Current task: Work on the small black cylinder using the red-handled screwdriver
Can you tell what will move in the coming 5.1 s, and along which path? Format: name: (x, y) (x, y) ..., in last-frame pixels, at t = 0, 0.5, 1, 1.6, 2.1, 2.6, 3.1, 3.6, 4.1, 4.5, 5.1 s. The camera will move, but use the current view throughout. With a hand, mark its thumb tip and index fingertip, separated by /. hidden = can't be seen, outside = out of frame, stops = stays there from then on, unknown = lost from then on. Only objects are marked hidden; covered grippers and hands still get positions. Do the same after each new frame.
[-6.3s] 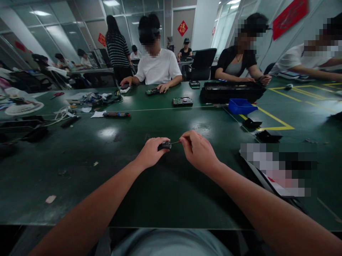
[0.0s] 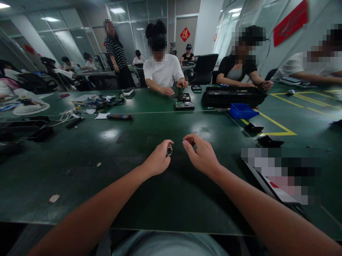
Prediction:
red-handled screwdriver: (190, 142) (187, 140) (186, 141) (183, 145) (183, 146) (183, 146) (184, 142) (189, 141) (187, 140) (186, 142) (185, 143)
small black cylinder: (169, 150) (163, 145) (164, 146) (166, 147) stops
small round metal insert: (169, 151) (167, 144) (168, 144) (169, 146) stops
left hand: (169, 156)/(174, 144) (168, 149)/(169, 140) (169, 149)/(171, 140) (169, 151)/(172, 141) stops
right hand: (184, 141)/(183, 142) (191, 136)/(188, 137) (188, 138)/(186, 138) (182, 142)/(191, 151) (183, 147)/(180, 146) (184, 145)/(179, 142) (186, 140)/(185, 140) (195, 130)/(192, 137) (192, 134)/(189, 137) (189, 137)/(187, 139) (187, 141)/(184, 140)

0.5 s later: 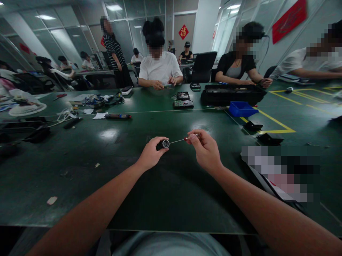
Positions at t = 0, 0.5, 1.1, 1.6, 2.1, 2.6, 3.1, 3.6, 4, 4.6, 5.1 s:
red-handled screwdriver: (186, 139) (185, 140) (182, 145) (182, 145) (182, 145) (183, 141) (188, 140) (187, 139) (185, 141) (184, 143) (184, 144)
right hand: (190, 135)/(187, 136) (188, 137)/(185, 137) (181, 141)/(191, 151) (183, 147)/(179, 145) (183, 145)/(178, 141) (185, 139)/(185, 139) (194, 128)/(191, 136) (191, 133)/(188, 136) (189, 136)/(186, 138) (186, 140)/(183, 140) (188, 138)/(184, 143)

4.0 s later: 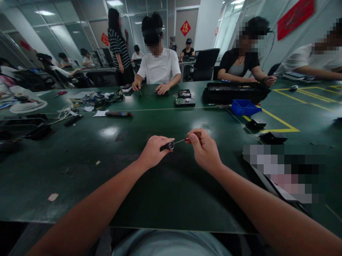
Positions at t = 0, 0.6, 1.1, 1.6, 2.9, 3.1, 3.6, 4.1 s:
small black cylinder: (167, 146) (166, 146) (167, 145) (167, 143) (164, 141) (161, 138) (167, 143) (176, 147)
left hand: (171, 150)/(175, 139) (171, 149)/(174, 138) (171, 149)/(173, 138) (169, 147)/(174, 137) (168, 145)/(169, 136) (166, 141)/(165, 131) (173, 144)/(175, 144) (178, 149)/(180, 147)
right hand: (190, 134)/(188, 136) (187, 138)/(184, 138) (190, 136)/(185, 141) (195, 128)/(191, 133) (191, 134)/(189, 136) stops

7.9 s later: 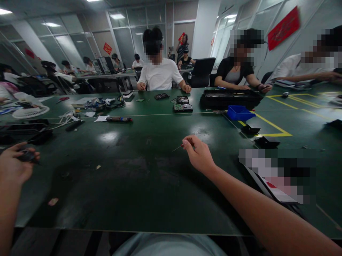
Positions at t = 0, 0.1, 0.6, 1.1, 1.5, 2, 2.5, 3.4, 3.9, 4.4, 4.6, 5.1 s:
small black cylinder: (28, 156) (47, 151) (138, 136) (170, 156) (167, 151) (167, 149) stops
left hand: (32, 151)/(32, 148) (52, 149)/(50, 142) (140, 135)/(146, 124) (173, 161)/(179, 148) (168, 153)/(174, 148) (170, 152)/(173, 143) stops
right hand: (184, 141)/(182, 143) (184, 141)/(182, 143) (184, 141)/(183, 143) (185, 141)/(183, 139) (183, 141)/(185, 147) (190, 137)/(187, 138) (189, 136)/(188, 141) (183, 144)/(182, 142) (186, 143)/(181, 139) (193, 134)/(189, 137) (194, 133)/(191, 138) (192, 136)/(189, 138)

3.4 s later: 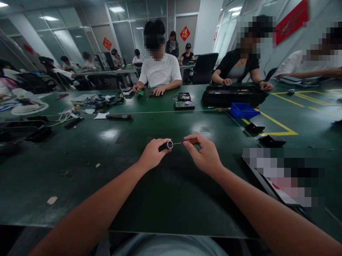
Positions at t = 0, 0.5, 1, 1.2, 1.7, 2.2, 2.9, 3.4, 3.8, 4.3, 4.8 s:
right hand: (185, 142)/(183, 141) (188, 141)/(182, 138) (196, 132)/(191, 135) (197, 131)/(193, 137) (194, 134)/(191, 136) (194, 135)/(190, 137) (186, 139)/(188, 142) (189, 138)/(185, 139) (195, 132)/(191, 136) (194, 132)/(191, 135) (188, 135)/(190, 144)

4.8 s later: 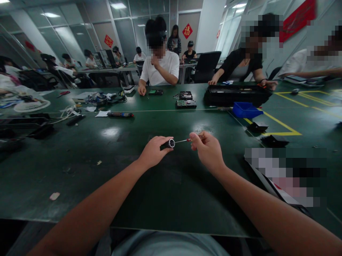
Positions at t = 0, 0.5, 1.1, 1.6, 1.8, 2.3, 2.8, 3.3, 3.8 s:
red-handled screwdriver: (189, 140) (188, 142) (188, 142) (188, 142) (188, 142) (188, 138) (193, 138) stops
small black cylinder: (168, 144) (167, 145) (167, 144) (167, 145) (167, 145) (167, 144) (167, 144) (161, 134) (176, 128)
small round metal insert: (172, 143) (171, 143) (171, 144) (170, 143) (171, 143) (170, 143) (183, 129) stops
left hand: (171, 149)/(173, 138) (170, 149)/(173, 139) (170, 148)/(173, 138) (170, 148)/(172, 139) (170, 148)/(173, 139) (170, 148)/(173, 137) (169, 147)/(172, 138) (164, 135)/(164, 127) (180, 129)/(180, 128)
right hand: (190, 133)/(192, 142) (188, 139)/(187, 141) (190, 137)/(187, 137) (192, 136)/(188, 137) (194, 135)/(189, 139) (192, 133)/(189, 136) (199, 129)/(196, 134) (204, 128)/(199, 132) (203, 131)/(197, 134)

